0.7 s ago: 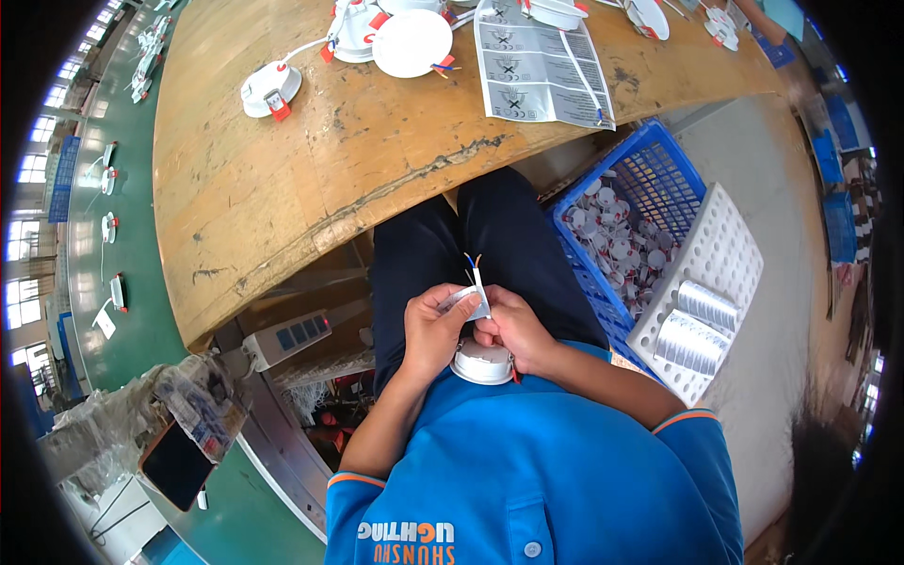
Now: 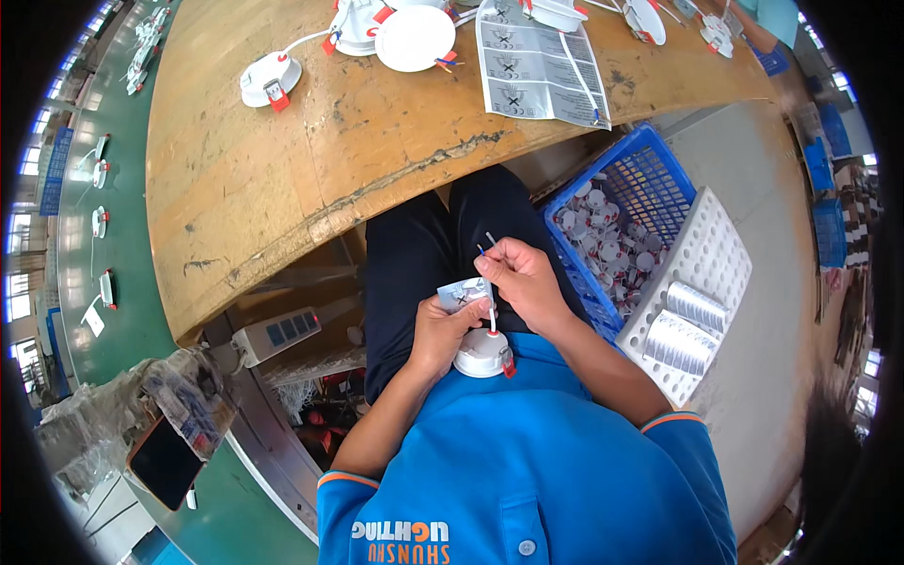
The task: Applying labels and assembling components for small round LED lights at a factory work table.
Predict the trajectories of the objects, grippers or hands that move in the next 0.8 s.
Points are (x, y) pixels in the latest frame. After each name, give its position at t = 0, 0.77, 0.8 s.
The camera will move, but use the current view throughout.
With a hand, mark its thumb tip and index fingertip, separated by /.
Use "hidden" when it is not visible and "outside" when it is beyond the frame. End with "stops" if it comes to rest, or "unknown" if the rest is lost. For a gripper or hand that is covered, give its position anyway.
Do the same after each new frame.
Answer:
right hand: (479, 261)/(484, 267) (479, 285)/(475, 267) (485, 291)/(483, 269)

